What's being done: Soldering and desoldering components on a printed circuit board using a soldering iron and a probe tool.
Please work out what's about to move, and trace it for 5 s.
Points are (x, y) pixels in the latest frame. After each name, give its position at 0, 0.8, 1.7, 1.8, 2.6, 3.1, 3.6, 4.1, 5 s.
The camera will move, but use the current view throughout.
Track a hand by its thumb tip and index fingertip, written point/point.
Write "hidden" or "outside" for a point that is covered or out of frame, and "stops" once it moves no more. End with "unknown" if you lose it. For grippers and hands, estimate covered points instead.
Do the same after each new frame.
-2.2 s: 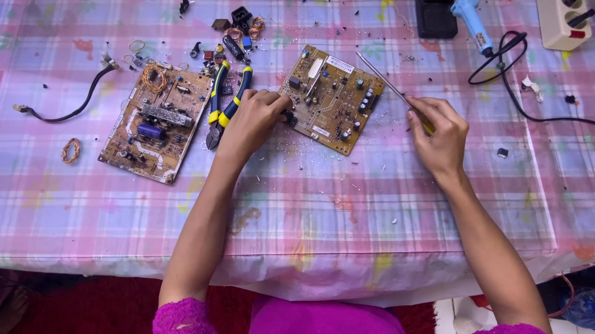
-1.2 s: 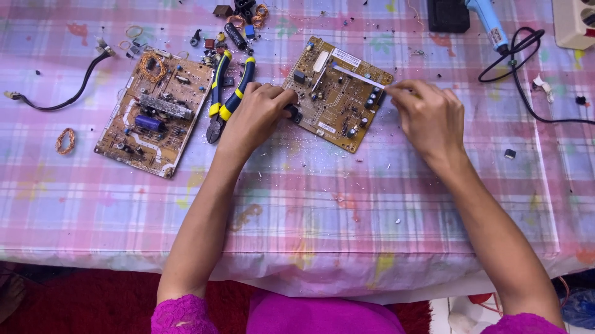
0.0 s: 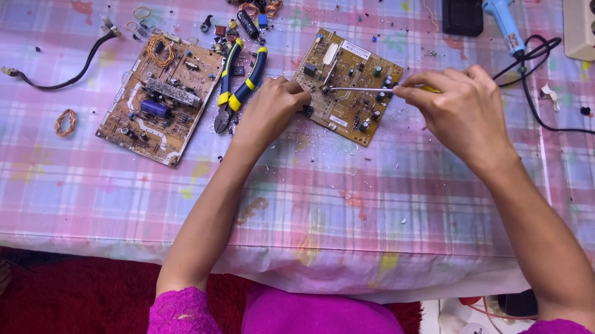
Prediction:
square circuit board, brown with green underside: (348, 87) (348, 87) (348, 87) (348, 87) (348, 87) (348, 87) (348, 87) (348, 87) (385, 56)
yellow-handled screwdriver: (395, 90) (391, 76) (356, 57) (353, 56) (363, 61) (365, 53) (374, 96) (352, 95) (420, 135)
left hand: (281, 97)/(300, 105) (290, 101)/(295, 104) (287, 105)/(300, 107) (290, 109)/(303, 107) (286, 105)/(295, 113) (290, 109)/(293, 113) (287, 114)/(299, 106) (292, 104)/(301, 105) (365, 32)/(371, 28)
right hand: (411, 91)/(395, 89) (405, 71)/(390, 76) (395, 38)/(387, 49) (379, 49)/(373, 37) (368, 56)/(386, 78) (371, 42)/(386, 68) (399, 100)/(377, 89) (375, 113)/(357, 99) (439, 153)/(423, 128)

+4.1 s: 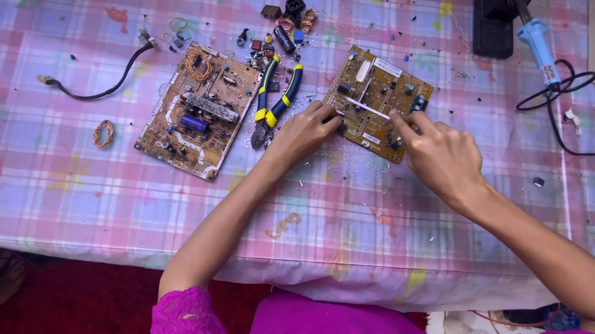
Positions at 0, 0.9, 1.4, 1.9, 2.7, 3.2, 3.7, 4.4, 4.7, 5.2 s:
square circuit board, brown with green underside: (377, 103) (427, 84) (427, 76) (404, 82) (425, 76) stops
yellow-handled screwdriver: (390, 119) (457, 162) (474, 144) (467, 142) (423, 152) (352, 128) (367, 151) (381, 91) (348, 79) (363, 95)
blue soldering iron: (534, 35) (534, 35) (534, 35) (534, 35) (534, 35) (534, 35) (540, 32) (520, 73) (473, 92) (458, 98)
left hand: (328, 122)/(336, 123) (414, 64)/(418, 59) (403, 39)/(411, 37) (341, 93)/(349, 84) (422, 183)/(435, 181) (366, 132)/(363, 114) (373, 151)/(379, 144) (368, 93)/(363, 69) (328, 80)/(323, 64) (350, 104)/(338, 89)
right hand: (413, 137)/(395, 122) (473, 179)/(462, 157) (488, 158)/(475, 135) (476, 156)/(468, 133) (421, 140)/(402, 125) (485, 93)/(490, 84) (550, 47)/(564, 41) (549, 75)/(550, 78) (515, 95)/(510, 91) (495, 98)/(491, 97)

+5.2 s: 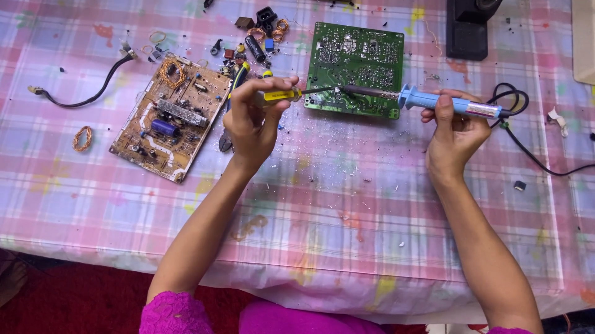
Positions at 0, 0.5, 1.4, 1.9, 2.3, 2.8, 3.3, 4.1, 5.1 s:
yellow-handled screwdriver: (296, 93) (309, 107) (318, 98) (316, 102) (317, 102) (317, 103) (320, 104) (323, 113) (322, 115)
left hand: (285, 103)/(269, 88) (303, 119)/(302, 111) (304, 114)/(298, 123) (310, 122)/(303, 133) (313, 122)/(305, 133) (312, 122)/(305, 133) (314, 123)/(310, 134) (325, 141)/(322, 147) (324, 142)/(318, 148)

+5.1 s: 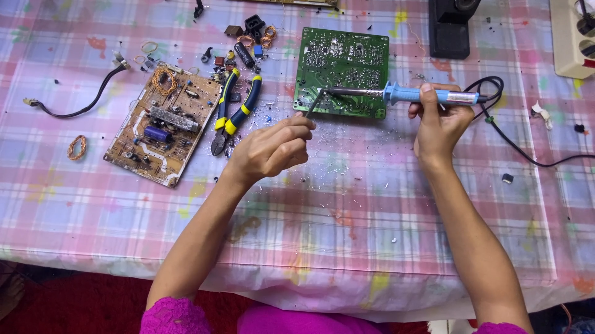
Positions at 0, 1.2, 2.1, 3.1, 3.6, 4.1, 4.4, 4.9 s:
square circuit board, brown with green underside: (342, 72) (342, 72) (340, 83) (337, 94) stops
yellow-handled screwdriver: (308, 114) (308, 115) (299, 113) (303, 113) (299, 106) stops
blue soldering iron: (399, 94) (402, 96) (377, 48) (399, 67) (401, 70) (400, 71) (398, 69) (394, 70)
left hand: (310, 140)/(305, 146) (313, 143)/(310, 147) (305, 149)/(303, 147) (310, 147)/(308, 146) (304, 136)/(297, 134) (304, 134)/(299, 132) (307, 137)/(303, 138) (308, 138)/(304, 138)
right hand: (424, 84)/(423, 88) (428, 87)/(427, 91) (387, 27)/(390, 28) (426, 52)/(426, 58) (425, 55)/(423, 64) (425, 58)/(424, 64) (423, 58)/(424, 60) (419, 60)/(420, 63)

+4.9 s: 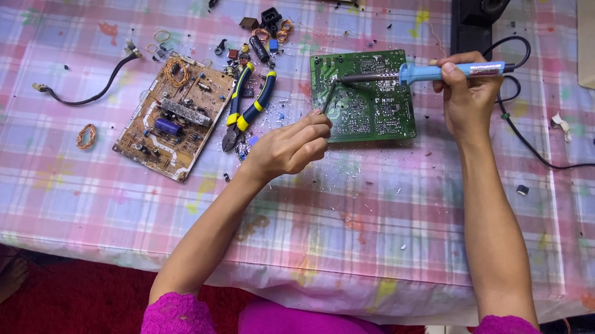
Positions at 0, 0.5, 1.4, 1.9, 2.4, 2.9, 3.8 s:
square circuit board, brown with green underside: (363, 96) (364, 95) (367, 100) (366, 101) (363, 82) (359, 77) (359, 77)
yellow-handled screwdriver: (323, 109) (322, 111) (303, 99) (301, 94) (308, 107) (307, 108) (322, 116)
blue soldering iron: (416, 73) (415, 77) (424, 84) (500, 109) (502, 73) (484, 76) (438, 107)
left hand: (327, 141)/(322, 141) (326, 140)/(320, 142) (310, 128)/(303, 125) (311, 124)/(306, 121) (308, 129)/(306, 131) (313, 135)/(312, 132) (310, 135)/(302, 136)
right hand: (444, 64)/(444, 67) (444, 69)/(444, 71) (456, 73)/(459, 76) (547, 79)/(551, 81) (551, 60)/(545, 66) (525, 58)/(524, 65) (480, 99)/(473, 107)

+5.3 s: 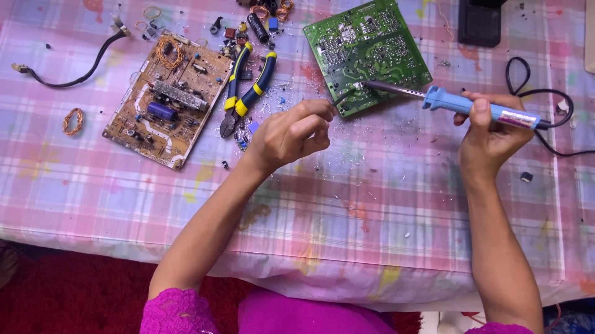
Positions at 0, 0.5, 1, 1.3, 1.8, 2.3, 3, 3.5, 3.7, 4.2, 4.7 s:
yellow-handled screwdriver: (335, 104) (336, 102) (336, 103) (337, 103) (335, 102) (337, 104) (345, 90) (335, 89) stops
blue soldering iron: (443, 100) (442, 100) (441, 90) (433, 71) (435, 54) (427, 49) (424, 41) (423, 42) (420, 46) (450, 73) (446, 84)
left hand: (324, 122)/(318, 124) (326, 126)/(322, 124) (330, 128)/(325, 125) (325, 124)/(326, 124) (327, 126)/(326, 124) (325, 126)/(322, 132) (346, 99)/(335, 125) (318, 80)/(315, 116) (315, 78)/(312, 113) stops
right hand: (479, 98)/(476, 102) (479, 100)/(476, 103) (477, 80)/(475, 85) (454, 64)/(462, 57) (456, 44)/(460, 33) (444, 37)/(452, 25) (437, 27)/(443, 18) (437, 22)/(445, 16) (432, 29)/(442, 25) (487, 54)/(491, 59) (486, 73)/(482, 82)

